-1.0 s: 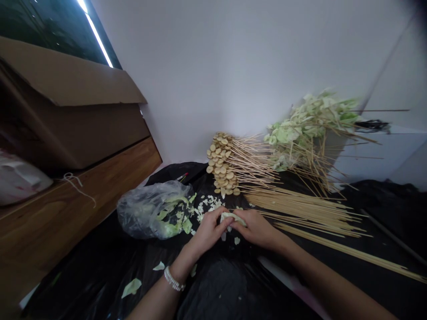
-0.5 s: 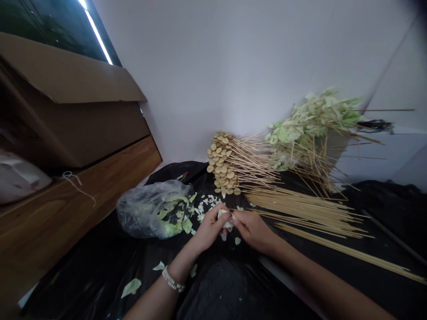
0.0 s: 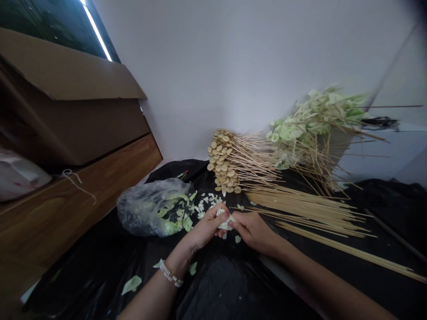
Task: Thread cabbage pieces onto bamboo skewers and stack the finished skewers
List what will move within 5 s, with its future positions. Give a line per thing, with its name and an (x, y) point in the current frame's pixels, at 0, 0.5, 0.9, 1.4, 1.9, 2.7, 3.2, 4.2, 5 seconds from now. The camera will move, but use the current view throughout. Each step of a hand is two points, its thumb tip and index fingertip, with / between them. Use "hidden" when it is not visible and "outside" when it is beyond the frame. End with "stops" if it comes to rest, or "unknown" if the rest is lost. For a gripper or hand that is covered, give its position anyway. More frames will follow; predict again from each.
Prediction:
pale cabbage leaf piece: (223, 219) (222, 222) (215, 229) (207, 206) (217, 201) (213, 199) (217, 197) (218, 206) (213, 204)
pale green cabbage fragment: hidden (230, 222) (228, 222) (248, 196) (235, 231) stops
bamboo skewer: hidden hidden hidden (272, 214) (270, 216) (263, 214) stops
left hand: (230, 213)/(227, 220) (230, 215)/(226, 222) (224, 221)/(222, 223) (207, 197)/(211, 202) (216, 202)/(218, 199) (215, 202)/(215, 196) (221, 206)/(220, 195) (218, 203)/(220, 206) (210, 196)/(222, 201)
right hand: (230, 223)/(230, 233) (234, 222)/(236, 225) (229, 223)/(232, 225) (250, 201)/(246, 197) (255, 210)/(253, 214) (245, 211)/(238, 205) (247, 211)/(238, 206) (245, 209)/(241, 211) (245, 209)/(239, 211)

